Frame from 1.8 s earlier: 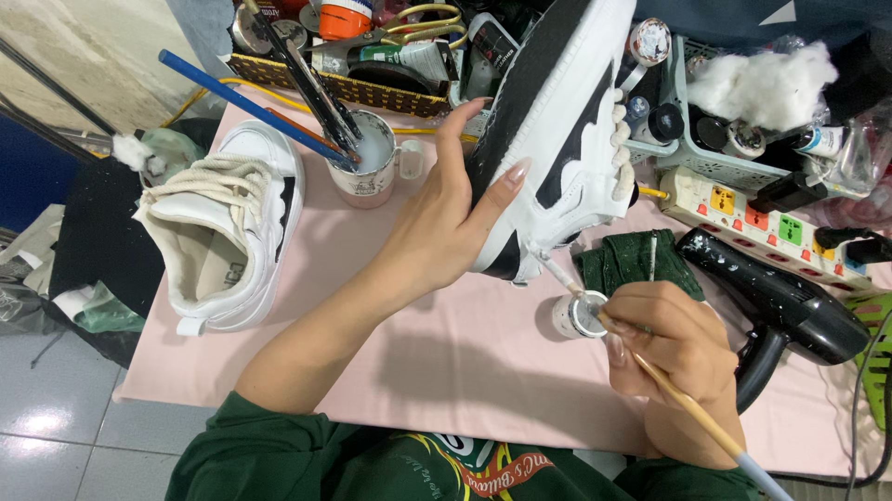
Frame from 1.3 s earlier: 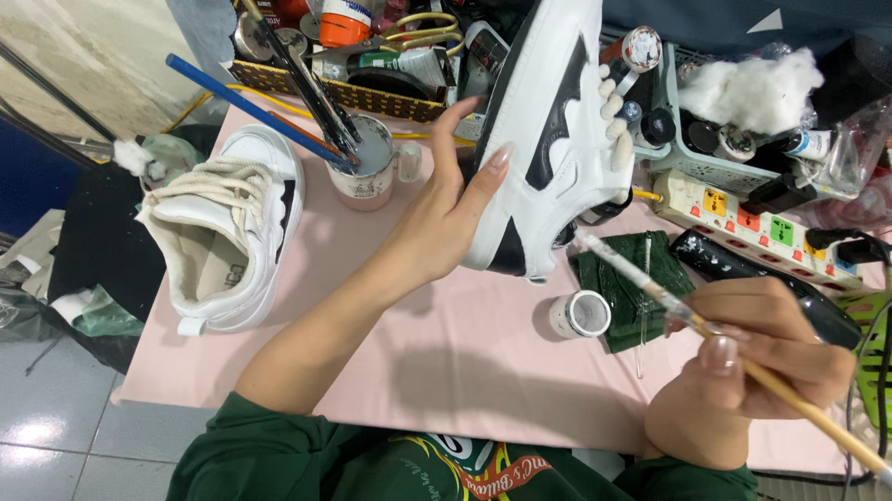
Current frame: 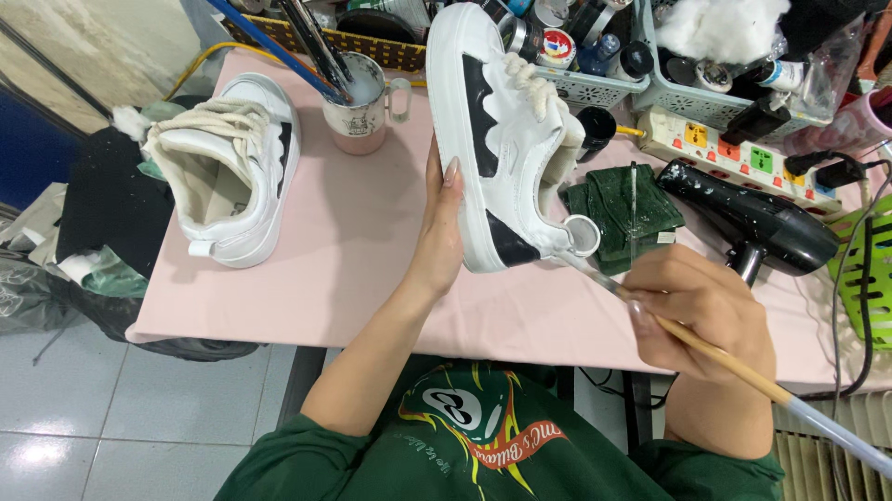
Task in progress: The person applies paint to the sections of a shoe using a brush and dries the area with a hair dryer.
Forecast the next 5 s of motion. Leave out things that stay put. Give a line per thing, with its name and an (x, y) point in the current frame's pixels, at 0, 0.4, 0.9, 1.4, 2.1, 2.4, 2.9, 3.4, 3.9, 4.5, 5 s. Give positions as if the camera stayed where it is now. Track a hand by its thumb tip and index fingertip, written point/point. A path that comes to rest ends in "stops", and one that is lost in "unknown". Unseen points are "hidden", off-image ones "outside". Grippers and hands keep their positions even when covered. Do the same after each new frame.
white and black sneaker: (499, 142) (513, 170) (510, 194) (497, 194) stops
wooden paintbrush with pale blue end: (725, 362) (827, 356) (747, 373) (726, 370) (723, 372) (717, 371) (701, 372) (708, 374) (722, 359) (717, 376) (728, 377)
left hand: (451, 171)/(443, 130) (445, 185)/(480, 159) (448, 211)/(491, 188) (439, 220)/(483, 194) (445, 221)/(486, 194) stops
right hand: (628, 295)/(653, 294) (828, 330)/(820, 335) (728, 332)/(746, 338) (681, 308)/(707, 319) (679, 306)/(702, 324) (672, 304)/(698, 317) (674, 314)/(692, 326) (678, 315)/(693, 327) (688, 292)/(703, 309) (681, 311)/(699, 323) (687, 311)/(707, 326)

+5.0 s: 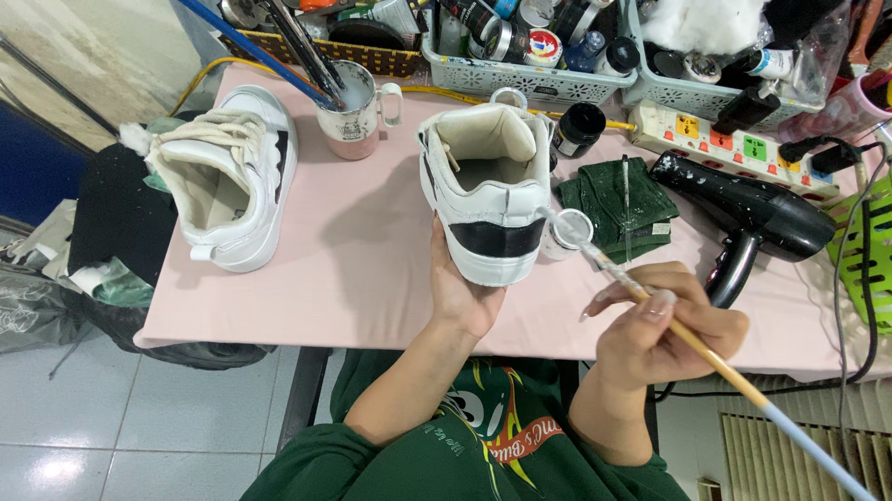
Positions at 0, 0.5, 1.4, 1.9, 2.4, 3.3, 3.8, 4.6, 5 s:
wooden paintbrush with pale blue end: (704, 351) (745, 320) (691, 351) (691, 358) (690, 354) (674, 352) (660, 365) (663, 359) (667, 357)
left hand: (436, 218)/(477, 195) (428, 216)/(483, 198) (429, 218)/(496, 207) (441, 220)/(504, 211) (445, 223)/(499, 213) (428, 214)/(508, 212) (432, 213)/(520, 216) (441, 219)/(503, 212) (440, 219)/(499, 208)
right hand: (661, 289)/(683, 303) (730, 285)/(726, 299) (654, 303)/(677, 313) (647, 311)/(677, 318) (647, 300)/(668, 311) (624, 300)/(646, 310) (616, 312)/(638, 322) (615, 305)/(638, 316) (623, 304)/(647, 316)

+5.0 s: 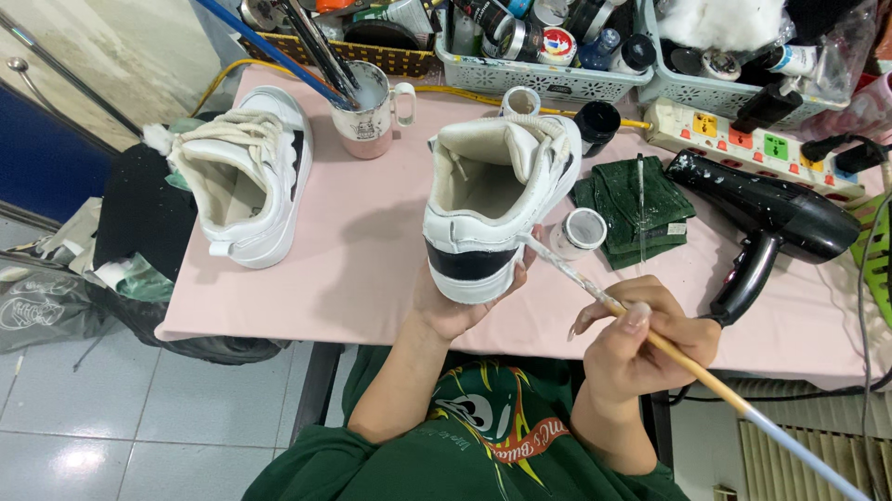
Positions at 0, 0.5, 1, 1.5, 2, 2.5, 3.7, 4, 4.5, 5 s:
white and black sneaker: (495, 206) (493, 205) (489, 202) (487, 202) (488, 202) (487, 203) (490, 211) (500, 200) (403, 191) (378, 190)
wooden paintbrush with pale blue end: (680, 358) (665, 365) (690, 352) (707, 344) (678, 351) (633, 355) (619, 224) stops
black hair dryer: (769, 216) (769, 216) (769, 216) (769, 216) (769, 216) (769, 216) (771, 222) (800, 226) (775, 287) (741, 312)
left hand: (452, 218)/(511, 207) (451, 217)/(520, 212) (443, 217)/(499, 203) (431, 221)/(502, 201) (447, 217)/(515, 210) (437, 221)/(507, 212) (445, 228)/(493, 213) (454, 232)/(484, 199) (448, 252)/(392, 239) (430, 239)/(369, 240)
right hand: (635, 303)/(660, 316) (612, 311)/(640, 318) (642, 293)/(660, 308) (670, 293)/(678, 309) (623, 293)/(644, 300) (596, 304)/(619, 308) (724, 267)/(762, 280) (757, 273)/(774, 277) (720, 327)/(793, 313) (689, 316)/(804, 330)

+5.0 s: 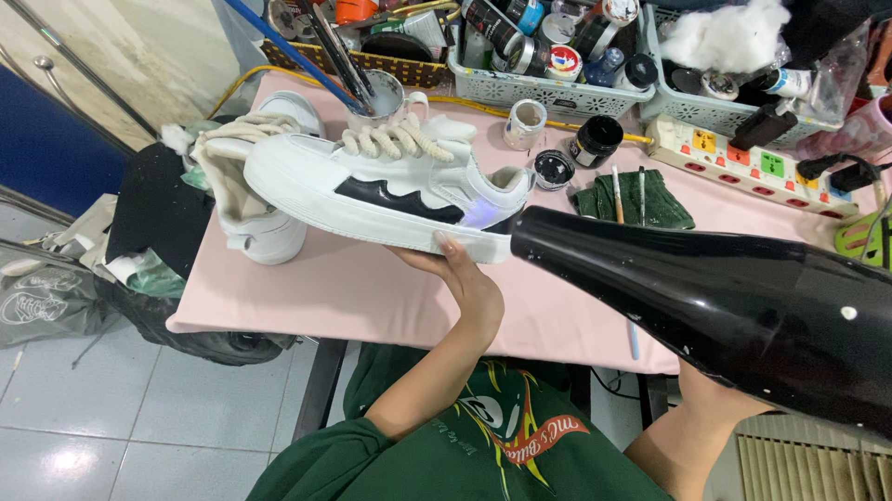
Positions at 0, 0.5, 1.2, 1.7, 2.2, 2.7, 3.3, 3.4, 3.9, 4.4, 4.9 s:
white and black sneaker: (393, 189) (412, 189) (392, 190) (455, 194) (482, 201) (446, 192) (454, 194) (460, 195) (493, 211) (503, 217) (513, 211)
black hair dryer: (739, 313) (756, 307) (733, 322) (751, 319) (748, 344) (739, 340) (755, 294) (759, 291) (756, 312) (754, 328) (764, 331)
left hand: (442, 237)/(382, 238) (431, 244)/(383, 227) (441, 247)/(380, 241) (418, 235)/(437, 196) (434, 226)/(475, 199) (421, 238)/(420, 211) (419, 231)/(422, 196) (420, 227)/(449, 194) (449, 227)/(505, 215) (464, 229)/(524, 226) (458, 222)/(521, 221)
right hand: (689, 320)/(799, 333) (705, 323)/(801, 322) (689, 334)/(762, 330) (702, 329)/(819, 352) (716, 335)/(825, 361) (719, 324)/(843, 351) (709, 317)/(825, 332) (710, 319)/(795, 320) (697, 322)/(826, 349) (699, 329)/(833, 359) (709, 334)/(836, 362)

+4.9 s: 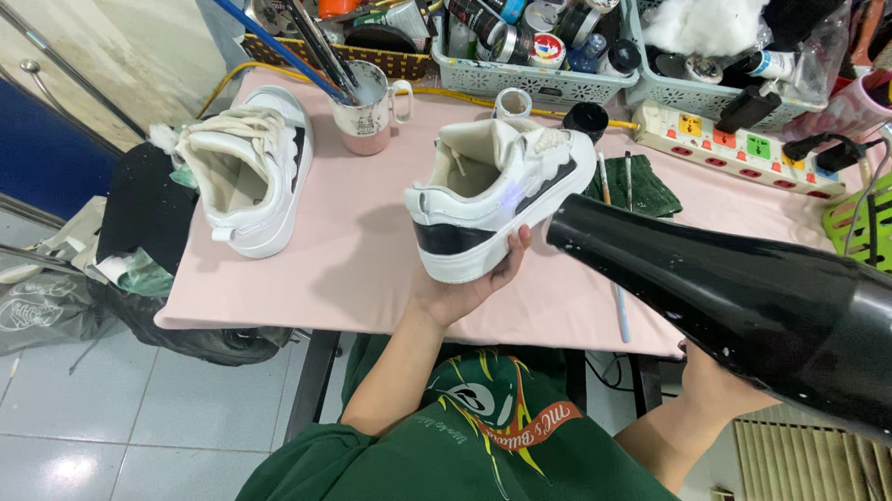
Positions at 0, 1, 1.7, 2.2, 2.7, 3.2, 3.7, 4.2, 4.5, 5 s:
white and black sneaker: (498, 195) (472, 197) (478, 199) (476, 200) (471, 196) (393, 187) (417, 183) (453, 187) (471, 193) (483, 203)
black hair dryer: (746, 306) (726, 329) (743, 291) (756, 286) (766, 347) (734, 352) (748, 328) (757, 339) (745, 335) (752, 330)
left hand: (443, 208)/(505, 205) (435, 210)/(490, 199) (444, 215)/(506, 209) (454, 222)/(504, 216) (437, 230)/(441, 199) (430, 240)/(381, 232) (407, 230)/(387, 212) (411, 225)/(421, 194) (417, 223)/(456, 194) (440, 218)/(499, 210)
right hand: (694, 313)/(817, 335) (712, 322)/(808, 341) (690, 306)/(805, 308) (701, 305)/(811, 313) (740, 336)/(830, 354) (731, 326)/(817, 340) (728, 325)/(800, 325) (738, 332)/(820, 340) (736, 331)/(820, 339) (719, 320)/(827, 332)

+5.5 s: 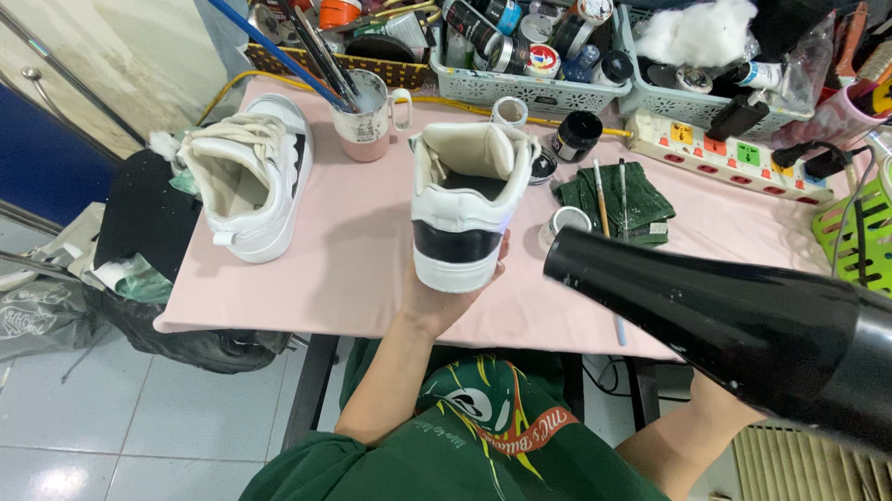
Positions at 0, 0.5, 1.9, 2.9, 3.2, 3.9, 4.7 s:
white and black sneaker: (466, 203) (466, 207) (461, 210) (463, 210) (476, 213) (504, 192) (514, 200)
black hair dryer: (746, 331) (732, 361) (729, 331) (738, 222) stops
left hand: (423, 226)/(480, 212) (435, 239)/(445, 212) (419, 227)/(477, 223) (412, 224)/(477, 224) (417, 228)/(484, 232) (361, 217)/(369, 183) (507, 194)/(515, 191)
right hand: (720, 328)/(812, 339) (719, 325)/(812, 335) (718, 324)/(788, 328) (717, 264)/(748, 256) (543, 266)/(530, 231) (556, 210)/(524, 195) (509, 216)/(472, 214)

